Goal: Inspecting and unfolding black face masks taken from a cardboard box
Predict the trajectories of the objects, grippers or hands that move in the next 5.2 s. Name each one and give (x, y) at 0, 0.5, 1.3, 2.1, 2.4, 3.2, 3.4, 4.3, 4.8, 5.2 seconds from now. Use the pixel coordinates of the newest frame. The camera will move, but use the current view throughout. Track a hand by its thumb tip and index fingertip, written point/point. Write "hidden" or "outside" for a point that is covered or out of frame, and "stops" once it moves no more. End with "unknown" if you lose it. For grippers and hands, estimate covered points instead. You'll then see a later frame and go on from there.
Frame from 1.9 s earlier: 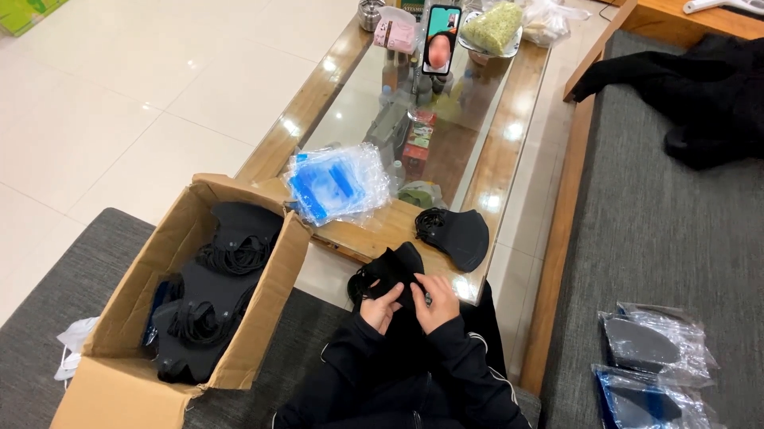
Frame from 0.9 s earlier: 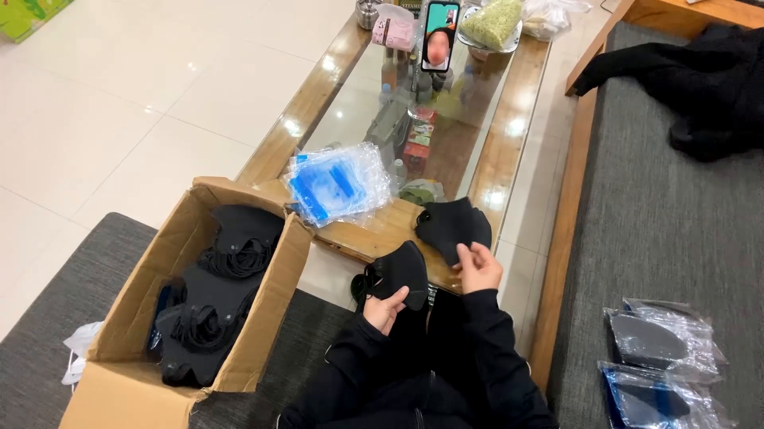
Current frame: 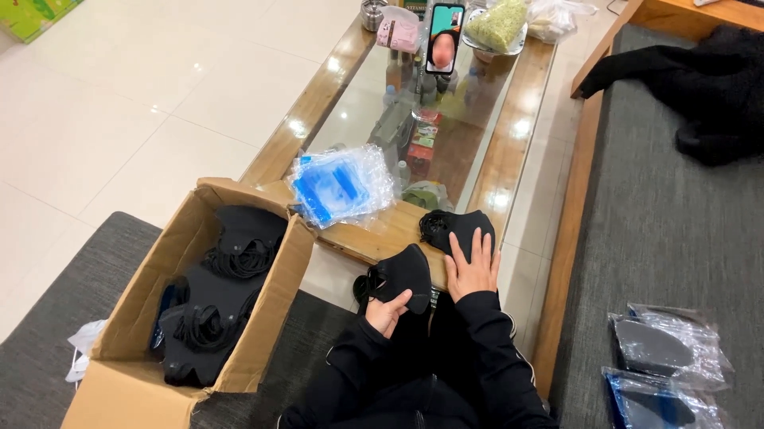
black face mask: hidden hidden (405, 274) (393, 271) (393, 270) (464, 230) (465, 233) (460, 228) hidden hidden
left hand: (411, 288)/(399, 272) (409, 287)/(401, 273) (417, 291)/(409, 280) (409, 282)/(402, 271) (409, 285)/(401, 273) (414, 286)/(404, 272) (413, 286)/(405, 273) (408, 289)/(404, 273) (409, 292)/(410, 280) (414, 297)/(410, 286)
right hand: (449, 254)/(453, 231) (447, 253)/(452, 230) (424, 272)/(429, 246) (417, 284)/(419, 276) (423, 285)/(419, 276) (477, 251)/(484, 244) (479, 254)/(491, 245) (448, 253)/(455, 228) (417, 284)/(427, 252) (423, 280)/(432, 251)

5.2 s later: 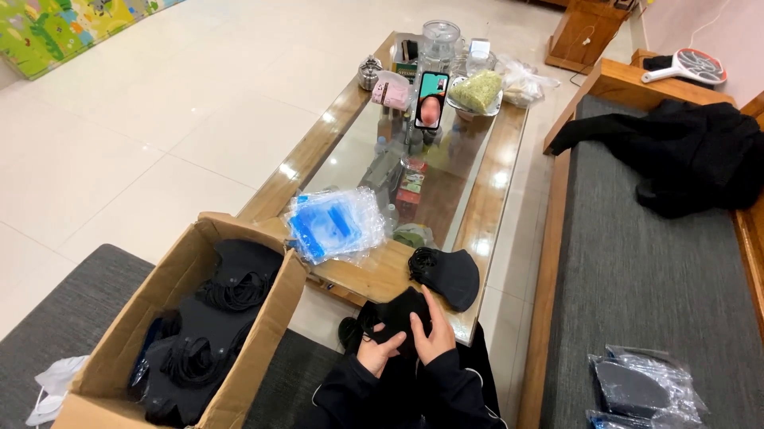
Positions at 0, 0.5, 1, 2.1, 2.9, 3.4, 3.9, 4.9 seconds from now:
black face mask: (396, 312) (391, 313) (378, 311) (422, 274) (449, 271) (452, 269) (452, 269) hidden
left hand: (404, 333)/(400, 322) (401, 330)/(400, 320) (393, 324)/(389, 313) (393, 325)/(384, 308) (393, 327)/(384, 308) (397, 331)/(387, 311) (399, 328)/(389, 314) (404, 333)/(388, 323)
right hand: (414, 314)/(423, 286) (411, 316)/(408, 302) (404, 331)/(406, 318) (433, 297)/(436, 296) (466, 290)/(476, 284) (440, 296)/(451, 271) (443, 293)/(454, 269) (423, 308)/(426, 285)

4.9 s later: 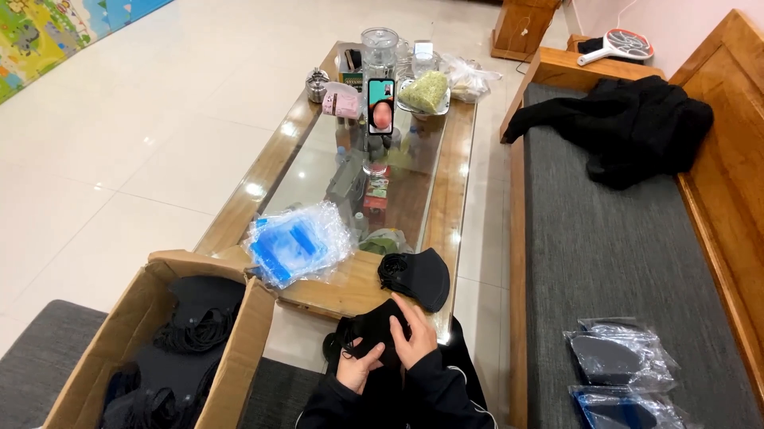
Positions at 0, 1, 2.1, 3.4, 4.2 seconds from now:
bunch of black face masks: (374, 332) (365, 320) (364, 328) (360, 323) (365, 328)
black face mask: (375, 325) (356, 322) (394, 290) (417, 272) (415, 275)
left hand: (381, 343)/(365, 335) (368, 336)/(363, 323) (372, 338)/(362, 328) (367, 336)/(359, 319) (377, 336)/(353, 331)
right hand: (393, 317)/(394, 293) (378, 342)/(374, 328) (413, 302)/(415, 294) (422, 291)/(435, 266) (414, 298)/(418, 276)

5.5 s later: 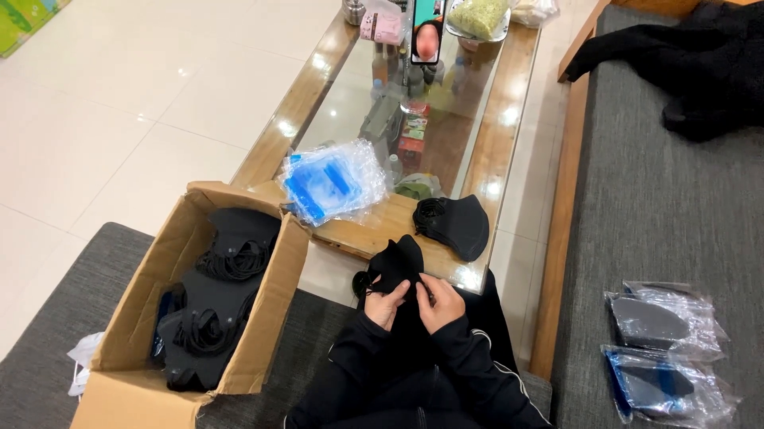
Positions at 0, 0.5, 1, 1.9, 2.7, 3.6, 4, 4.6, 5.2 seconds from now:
stack of black face masks: (455, 224) (455, 224) (455, 224) (455, 224) (455, 224) (455, 224) (455, 224) (456, 225) (439, 246)
black face mask: (390, 263) (391, 266) (455, 217) (456, 218) (457, 223) (460, 225) hidden hidden hidden
black face mask: hidden hidden (393, 266) (394, 267) (397, 267) (391, 278) (438, 218) (458, 222) hidden
left hand: (415, 278)/(398, 264) (412, 282)/(395, 265) (404, 278)/(389, 264) (406, 281)/(392, 266) (408, 281)/(394, 266) (416, 284)/(393, 270) (413, 283)/(407, 268) (409, 283)/(405, 269) (420, 256)/(411, 225)
right hand: (421, 282)/(420, 272) (423, 278)/(422, 274) (460, 240)/(466, 236) (471, 233)/(480, 221) (474, 240)/(486, 222) (409, 278)/(402, 271) (456, 230)/(464, 226) (467, 230)/(497, 217) (445, 252)/(472, 230)

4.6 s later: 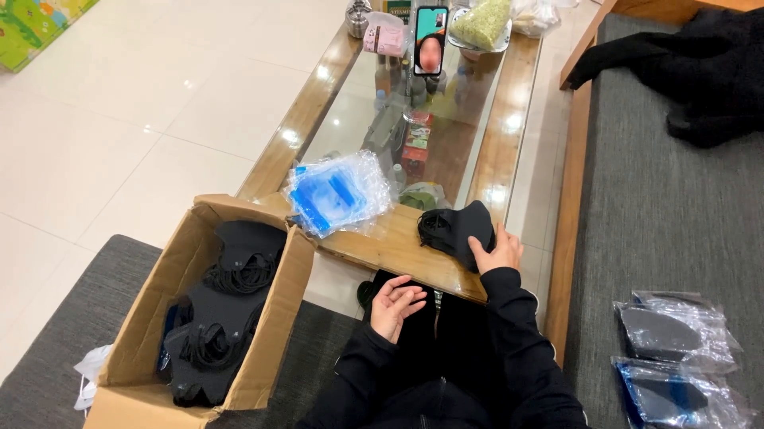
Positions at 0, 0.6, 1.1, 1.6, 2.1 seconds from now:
stack of black face masks: (458, 234) (441, 256) (443, 254) (439, 254) (434, 257)
left hand: (413, 292)/(409, 277) (423, 265)/(414, 234) (433, 260)/(442, 230) (433, 262)/(442, 237) (431, 263)/(431, 230)
right hand: (470, 238)/(500, 225) (448, 260)/(475, 238) (443, 265)/(457, 246) (446, 266)/(458, 246) (446, 266)/(454, 254)

